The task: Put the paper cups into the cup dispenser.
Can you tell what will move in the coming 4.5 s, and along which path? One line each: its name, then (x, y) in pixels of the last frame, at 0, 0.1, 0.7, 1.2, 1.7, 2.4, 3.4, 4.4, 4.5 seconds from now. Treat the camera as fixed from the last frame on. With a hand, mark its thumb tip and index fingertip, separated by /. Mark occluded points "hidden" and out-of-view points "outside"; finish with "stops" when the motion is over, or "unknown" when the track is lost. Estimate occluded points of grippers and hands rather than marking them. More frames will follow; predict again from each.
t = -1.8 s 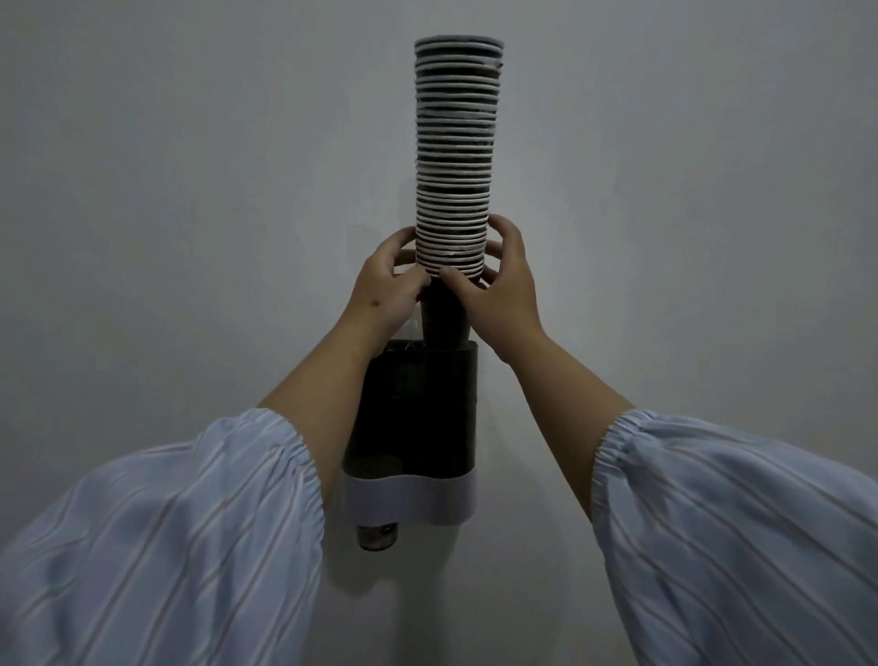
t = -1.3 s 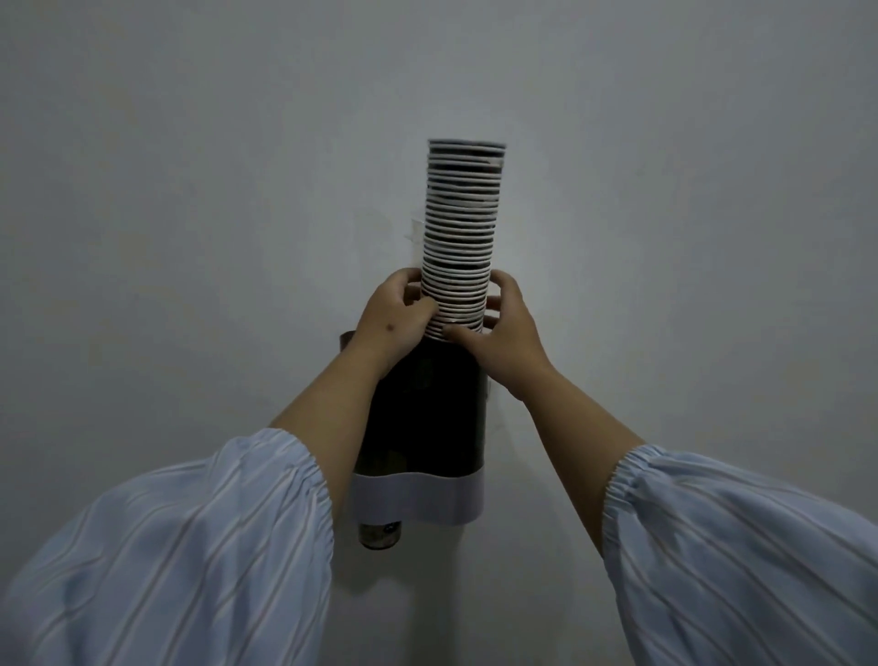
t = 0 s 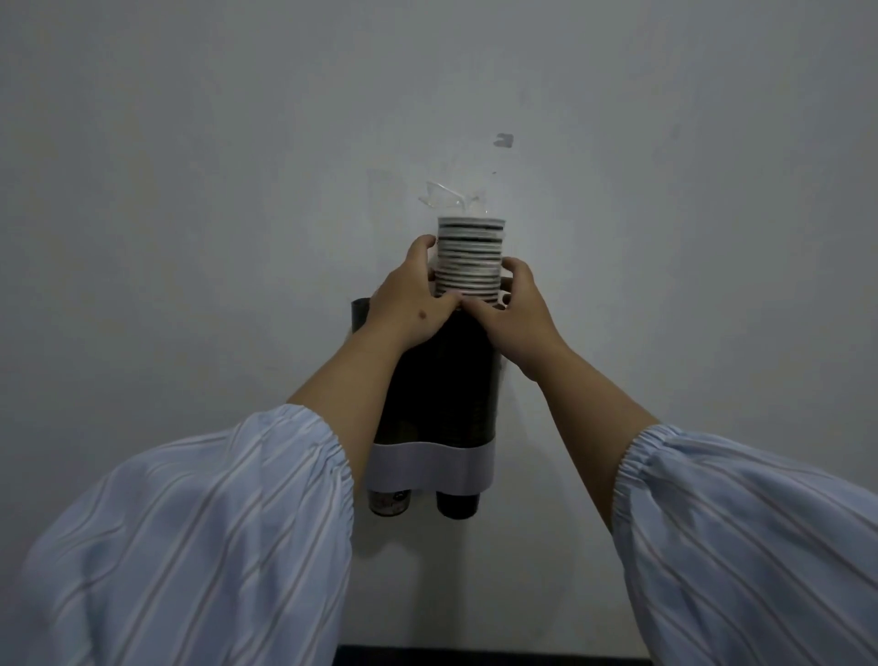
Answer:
tall stack of dark paper cups: (466, 323) (463, 383) (462, 396) stops
small stack of three dark paper cups: hidden hidden hidden hidden hidden (461, 279) (398, 256) hidden hidden
left hand: (462, 290)/(438, 235) (462, 295)/(440, 246) (442, 294)/(441, 294) (439, 291)/(428, 304) (435, 300)/(429, 322) (445, 288)/(434, 263) (373, 264)/(367, 224) (431, 313)/(437, 301) (441, 320)/(449, 305)
right hand: (457, 291)/(489, 256) (462, 293)/(491, 254) (478, 299)/(482, 296) (477, 296)/(488, 287) (478, 296)/(488, 277) (480, 281)/(492, 239) (424, 278)/(425, 231) (444, 319)/(470, 314) (448, 320)/(477, 317)

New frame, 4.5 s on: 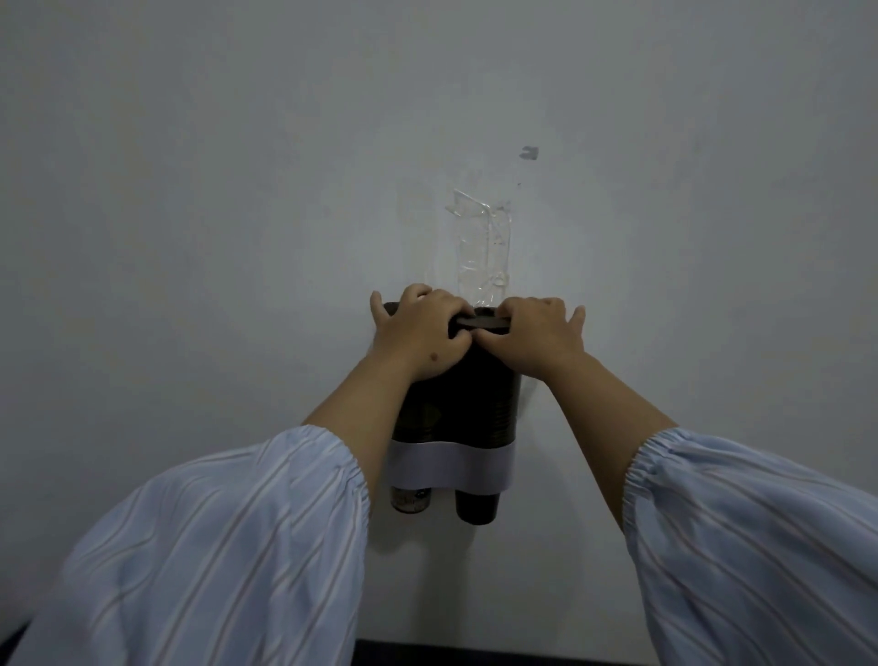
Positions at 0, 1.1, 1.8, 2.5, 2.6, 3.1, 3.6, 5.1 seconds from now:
stack of patterned paper cups: hidden outside outside outside outside (557, 638) (479, 389) (417, 244)
left hand: (466, 324)/(474, 310) (452, 430)/(431, 377) outside outside outside (529, 609)/(525, 611) (449, 372)/(464, 387) (394, 233)/(398, 224)
right hand: (473, 325)/(500, 322) (501, 435)/(519, 360) outside outside outside (621, 630)/(584, 580) (533, 344)/(510, 348) (428, 238)/(435, 227)

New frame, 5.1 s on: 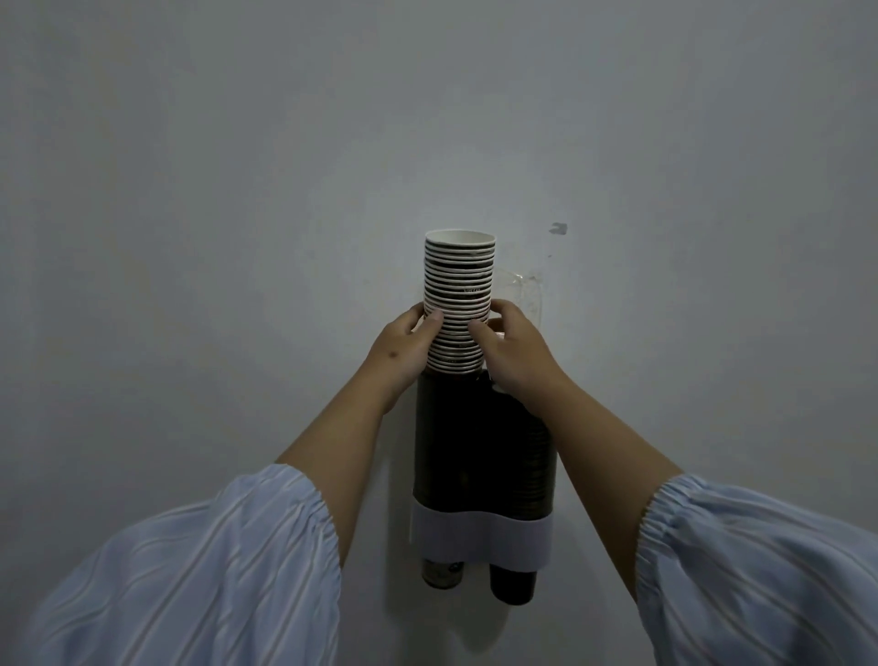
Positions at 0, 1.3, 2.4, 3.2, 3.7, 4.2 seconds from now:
stack of patterned paper cups: (457, 313) (452, 412) (449, 438) (454, 446) stops
left hand: (438, 305)/(440, 295) (442, 360)/(429, 329) (435, 361)/(428, 382) (448, 379)/(434, 384) (485, 472)/(447, 403) outside
right hand: (471, 310)/(475, 298) (470, 363)/(484, 319) (477, 373)/(470, 378) (488, 403)/(472, 370) (531, 475)/(529, 392) outside

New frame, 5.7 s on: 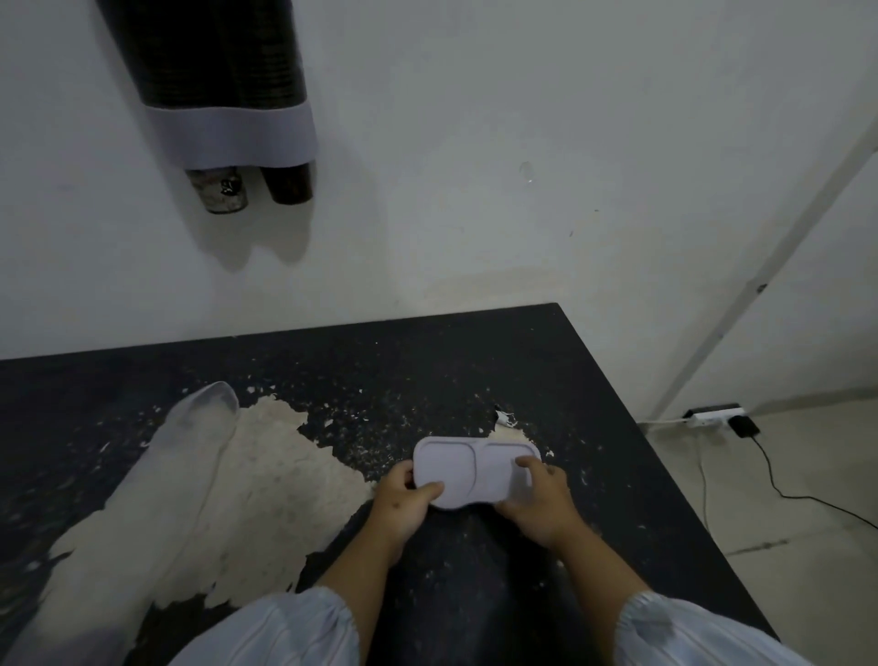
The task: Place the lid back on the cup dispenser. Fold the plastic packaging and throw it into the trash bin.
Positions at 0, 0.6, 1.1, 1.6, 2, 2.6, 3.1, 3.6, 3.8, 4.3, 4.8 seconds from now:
lavender dispenser lid: (476, 470) (357, 291) (198, 21) outside outside outside outside stops
clear plastic cup sleeve: (137, 522) (137, 522) (137, 522) (137, 522) (137, 522) (137, 522) (137, 522) (137, 522) (137, 522) (137, 522) (45, 545)
left hand: (440, 482)/(424, 462) (342, 328)/(290, 284) (195, 89)/(108, 18) outside outside outside outside (134, 223)/(130, 216) (150, 322)/(149, 317) (155, 470)/(136, 466) (201, 481)/(198, 493)
right hand: (494, 503)/(513, 459) (396, 328)/(417, 279) (269, 81)/(299, 9) outside outside outside outside (242, 228)/(269, 165) (220, 324)/(250, 269) (205, 455)/(244, 410) (220, 486)/(250, 456)

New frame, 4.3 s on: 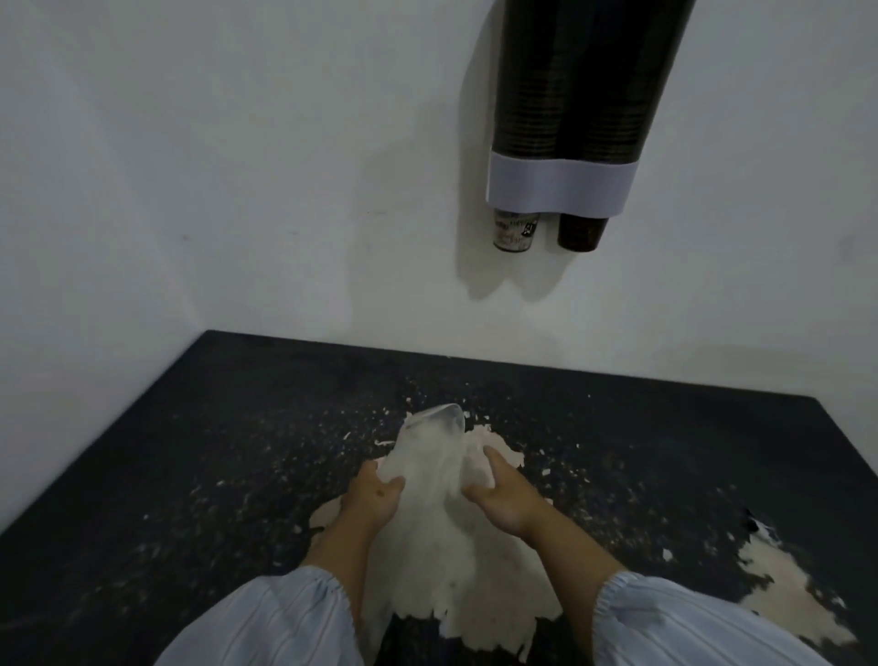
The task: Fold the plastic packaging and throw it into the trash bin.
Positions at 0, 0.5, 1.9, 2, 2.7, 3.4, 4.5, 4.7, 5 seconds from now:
clear plastic cup sleeve: (416, 515) (443, 564) (644, 507) (658, 509) (675, 491) (658, 470) (673, 470) (692, 479) (661, 470)
left hand: (402, 475)/(377, 463) (443, 500)/(434, 510) (588, 315)/(574, 298) (585, 303)/(581, 299) (623, 309)/(569, 283) (621, 340)/(603, 293) (636, 287)/(621, 301) (656, 380)/(615, 305) (636, 334)/(586, 274)
right hand: (462, 479)/(487, 441) (466, 513)/(481, 487) (675, 403)/(641, 354) (691, 400)/(653, 354) (702, 380)/(689, 340) (704, 334)/(704, 292) (687, 315)/(699, 337) (706, 308)/(706, 290) (686, 323)/(671, 322)

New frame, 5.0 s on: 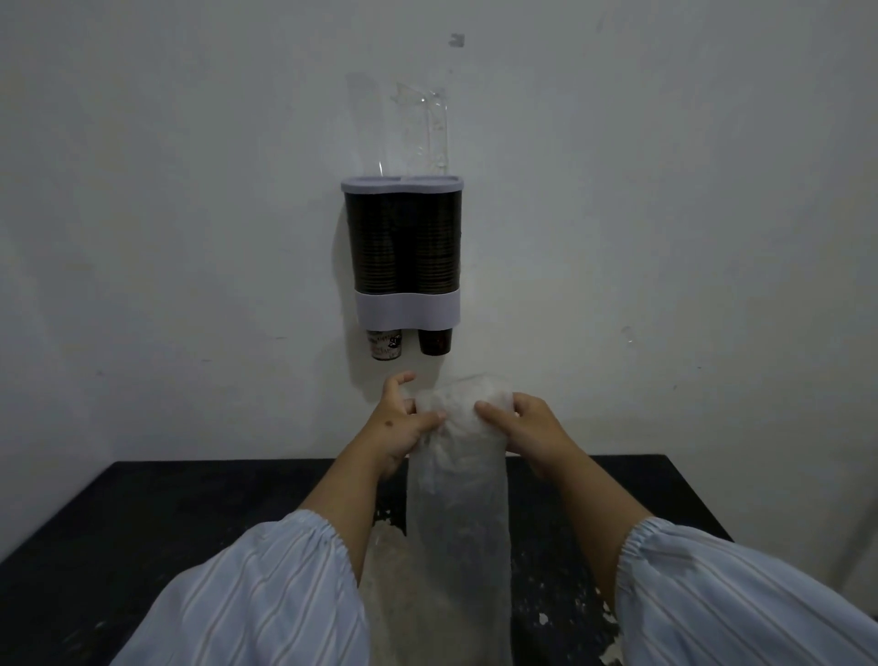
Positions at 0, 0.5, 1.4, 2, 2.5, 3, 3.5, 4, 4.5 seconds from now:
clear plastic cup sleeve: (460, 515) (447, 512) (465, 516) (476, 506) (481, 513) (447, 498) (477, 438) (477, 437) (475, 420)
left hand: (446, 413)/(417, 373) (433, 394)/(430, 389) (444, 413)/(436, 406) (435, 387)/(432, 384) (458, 433)/(448, 399) (454, 403)/(457, 405) (473, 410)/(449, 411) (463, 401)/(439, 381) (448, 387)/(452, 406)
right hand: (475, 401)/(475, 402) (479, 406)/(501, 372) (485, 411)/(487, 420) (499, 398)/(499, 395) (475, 424)/(492, 410) (472, 428)/(479, 411) (499, 402)/(509, 418) (475, 408)/(472, 409) (479, 393)/(465, 400)

